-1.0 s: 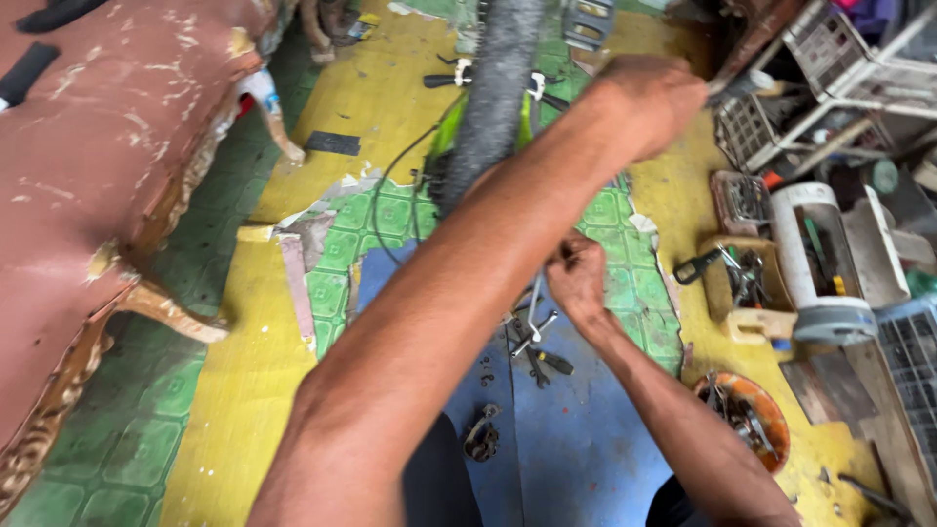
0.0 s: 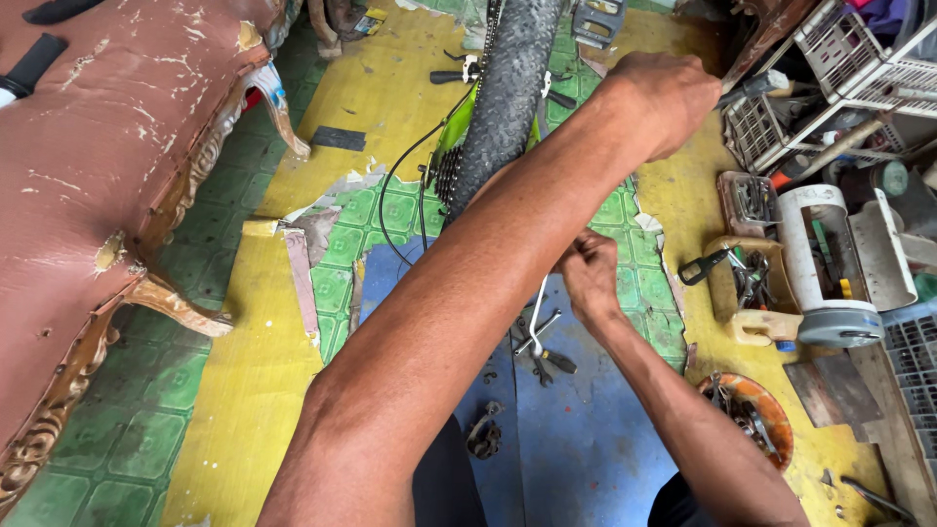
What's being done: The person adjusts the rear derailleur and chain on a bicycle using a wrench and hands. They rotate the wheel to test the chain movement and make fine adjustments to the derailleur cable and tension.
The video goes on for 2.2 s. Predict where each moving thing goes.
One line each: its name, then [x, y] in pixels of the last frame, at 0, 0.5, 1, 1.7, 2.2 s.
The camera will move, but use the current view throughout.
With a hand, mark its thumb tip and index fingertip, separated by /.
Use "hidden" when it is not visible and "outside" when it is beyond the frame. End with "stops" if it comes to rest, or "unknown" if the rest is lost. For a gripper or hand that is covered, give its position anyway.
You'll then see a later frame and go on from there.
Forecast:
left hand: [659, 130]/[666, 117] [658, 130]/[678, 115] [697, 108]/[700, 110] [698, 110]/[700, 107] [669, 120]/[676, 115]
right hand: [558, 239]/[545, 239] [573, 227]/[558, 237] [562, 234]/[573, 222] [562, 238]/[578, 227] [544, 233]/[561, 262]

